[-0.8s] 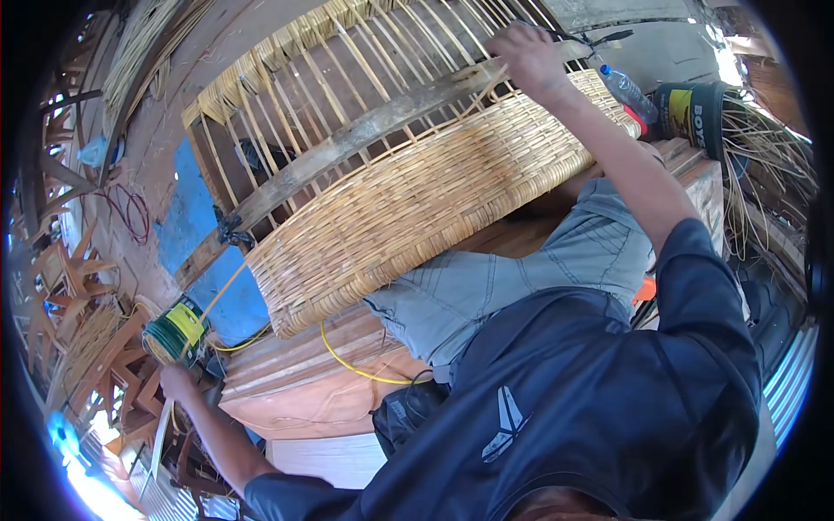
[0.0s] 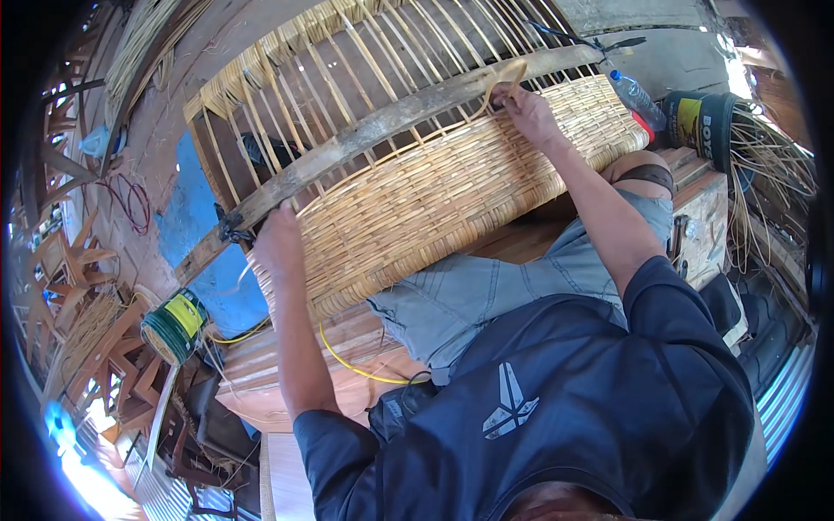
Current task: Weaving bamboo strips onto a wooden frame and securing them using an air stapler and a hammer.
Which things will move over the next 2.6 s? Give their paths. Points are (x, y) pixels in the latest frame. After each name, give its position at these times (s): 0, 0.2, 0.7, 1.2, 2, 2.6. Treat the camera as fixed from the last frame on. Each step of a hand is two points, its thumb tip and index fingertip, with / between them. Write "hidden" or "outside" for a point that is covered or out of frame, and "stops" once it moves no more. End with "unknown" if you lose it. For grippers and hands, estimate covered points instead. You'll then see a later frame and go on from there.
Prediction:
long thin bamboo strip: (371, 164) (352, 177) (311, 203) (316, 197) (324, 195) (139, 310)
left hand: (286, 207)/(282, 221) (210, 272)/(212, 285) (184, 293)/(183, 303) (290, 209)/(280, 227) (301, 206)/(289, 219) (136, 433)/(141, 436)
right hand: (498, 102)/(493, 98) (508, 98)/(500, 93) (490, 129)/(480, 106) (425, 160)/(427, 133) (391, 182)/(389, 158) (240, 192)/(226, 170)

